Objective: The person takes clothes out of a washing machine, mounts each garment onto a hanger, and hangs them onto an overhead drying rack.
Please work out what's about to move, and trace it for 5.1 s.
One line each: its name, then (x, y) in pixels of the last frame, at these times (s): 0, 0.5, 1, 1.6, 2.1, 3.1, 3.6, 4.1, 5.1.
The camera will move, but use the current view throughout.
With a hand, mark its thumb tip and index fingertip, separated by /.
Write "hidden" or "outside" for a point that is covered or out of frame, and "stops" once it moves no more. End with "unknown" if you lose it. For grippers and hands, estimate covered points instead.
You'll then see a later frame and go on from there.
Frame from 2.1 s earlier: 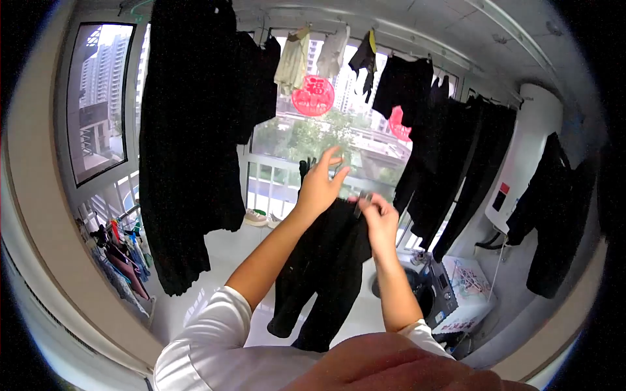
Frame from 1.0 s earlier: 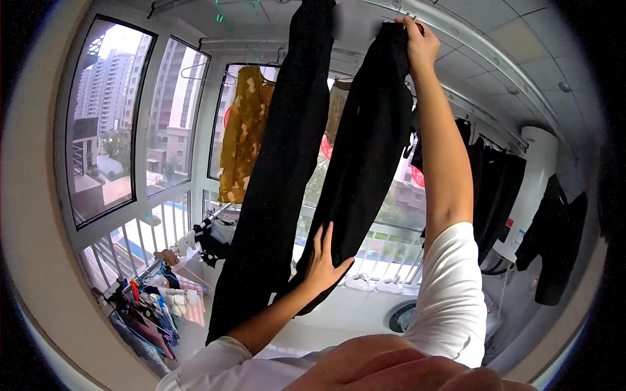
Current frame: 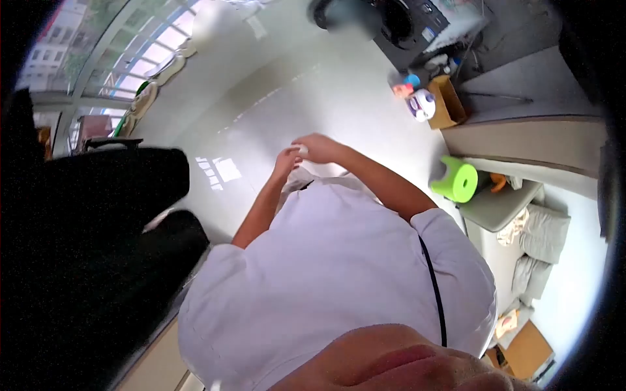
black T-shirt: hidden hidden hidden (396, 9) (401, 5) (398, 12) outside (411, 26) (471, 108)
pink plastic hanger: hidden hidden hidden (445, 8) (445, 8) (443, 8) outside (507, 33) (552, 93)
left hand: (298, 150)/(299, 147) (369, 72)/(371, 75) (365, 49)/(366, 55) (383, 22)/(385, 15) (380, 21)/(378, 19) (399, 12)/(390, 15) (397, 3)/outside (394, 23)/(385, 18) (478, 68)/(471, 55)
right hand: (295, 160)/(291, 149) (380, 76)/(378, 77) (382, 37)/(388, 37) (392, 16)/(391, 13) outside outside (443, 9)/(446, 9) (444, 27)/(450, 23) (503, 94)/(507, 82)

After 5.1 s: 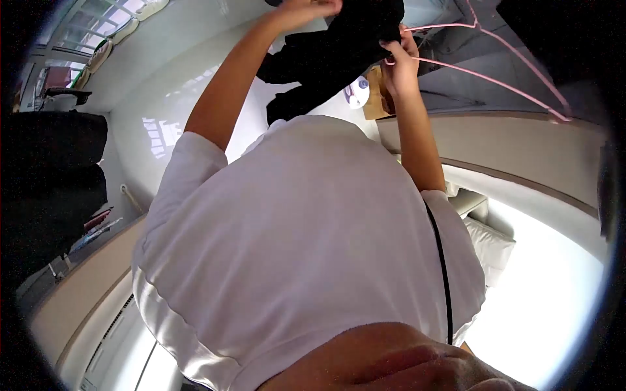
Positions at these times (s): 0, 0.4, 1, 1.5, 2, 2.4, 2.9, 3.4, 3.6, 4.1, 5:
black T-shirt: (333, 59) (360, 109) (342, 115) (311, 132) (307, 137) (286, 126) (245, 134) (305, 132) (306, 123) (276, 135) (295, 170)
pink plastic hanger: (481, 57) (494, 73) (497, 78) (436, 89) (428, 85) (483, 80) (433, 113) (488, 70) (413, 53) (379, 85) (392, 80)
left hand: (342, 13)/(346, 4) (338, 81)/(332, 72) (337, 96)/(330, 85) (305, 70)/(311, 62) (316, 133)/(302, 116) (238, 89)/(236, 88) (278, 132)/(268, 125) (265, 108)/(268, 105) (279, 74)/(286, 78) (264, 41)/(272, 46) (312, 145)/(305, 131)
right hand: (381, 42)/(390, 29) (410, 91)/(413, 69) (419, 82)/(426, 76) (339, 116)/(347, 108) (330, 82)/(342, 76) (368, 75)/(376, 71) (339, 97)/(339, 111) (382, 51)/(382, 50) (372, 78)/(389, 80) (315, 144)/(317, 139) (330, 158)/(322, 145)

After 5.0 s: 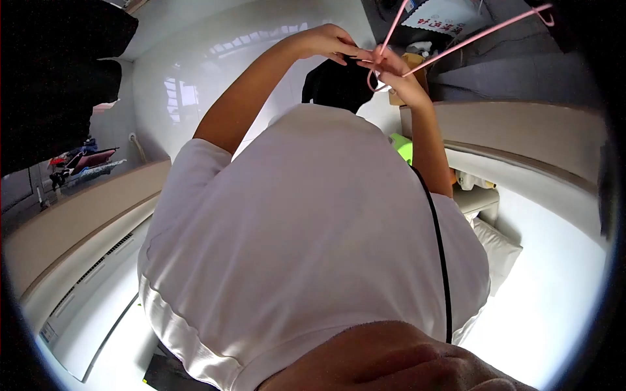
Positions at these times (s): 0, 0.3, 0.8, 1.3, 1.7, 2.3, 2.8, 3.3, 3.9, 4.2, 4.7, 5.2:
black T-shirt: (337, 86) (330, 89) (300, 51) (263, 42) (261, 69) (286, 51) (275, 43) (275, 63) (317, 54) (354, 55) (371, 61) (412, 70)
pink plastic hanger: (435, 24) (435, 36) (378, 15) outside outside (363, 15) (336, 10) (274, 7) (395, 4) outside outside (328, 29)
left hand: (362, 59)/(353, 54) (348, 55)/(344, 57) outside/(269, 1) outside outside outside outside outside outside/(260, 3) outside/(280, 10) outside/(329, 0) (349, 37)/(322, 44)
right hand: (378, 73)/(372, 57) (376, 79)/(368, 64) (413, 61)/(428, 53) (419, 17)/(427, 8) (435, 3)/outside (410, 31)/(413, 19) (361, 33)/(368, 18) (323, 73)/(307, 46) (392, 38)/(407, 16) (479, 28)/(460, 30) (503, 26)/(475, 39) (507, 28)/(491, 37)

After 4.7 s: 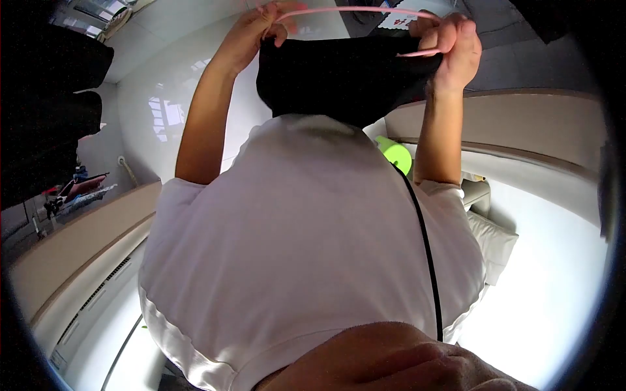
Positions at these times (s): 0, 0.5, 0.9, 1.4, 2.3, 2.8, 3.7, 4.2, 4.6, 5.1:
black T-shirt: (337, 78) (381, 83) (298, 68) (283, 50) (322, 66) (323, 57) (330, 62) (333, 57) (322, 61) (324, 52)
pink plastic hanger: (323, 14) (294, 50) (299, 19) (309, 4) (357, 16) (397, 19) (412, 26) (419, 24) (419, 20) (399, 5)
left hand: (276, 7)/(294, 18) (315, 56)/(289, 66) (300, 13)/(290, 25) (200, 53)/(199, 45) (230, 57)/(230, 47) (232, 43)/(223, 46) (244, 60)/(243, 61) (209, 36)/(212, 36) (199, 40)/(211, 32) (154, 59)/(149, 64)
right hand: (473, 25)/(444, 43) (479, 25)/(462, 37) (350, 52)/(351, 27) (379, 31)/(376, 18) (413, 44)/(408, 31) (431, 56)/(431, 44) (438, 69)/(439, 58) (438, 68)/(441, 60) (437, 65)/(438, 57) (429, 51)/(431, 41)

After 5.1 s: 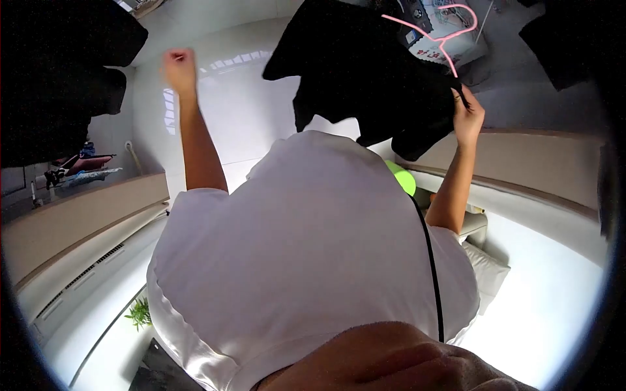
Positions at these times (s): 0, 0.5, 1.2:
black T-shirt: (362, 76) (329, 69) hidden
pink plastic hanger: (435, 44) outside hidden
left hand: (194, 48)/(187, 52) (266, 9)/(263, 6) unknown
right hand: (455, 90)/(458, 81) (408, 59)/(412, 41) unknown

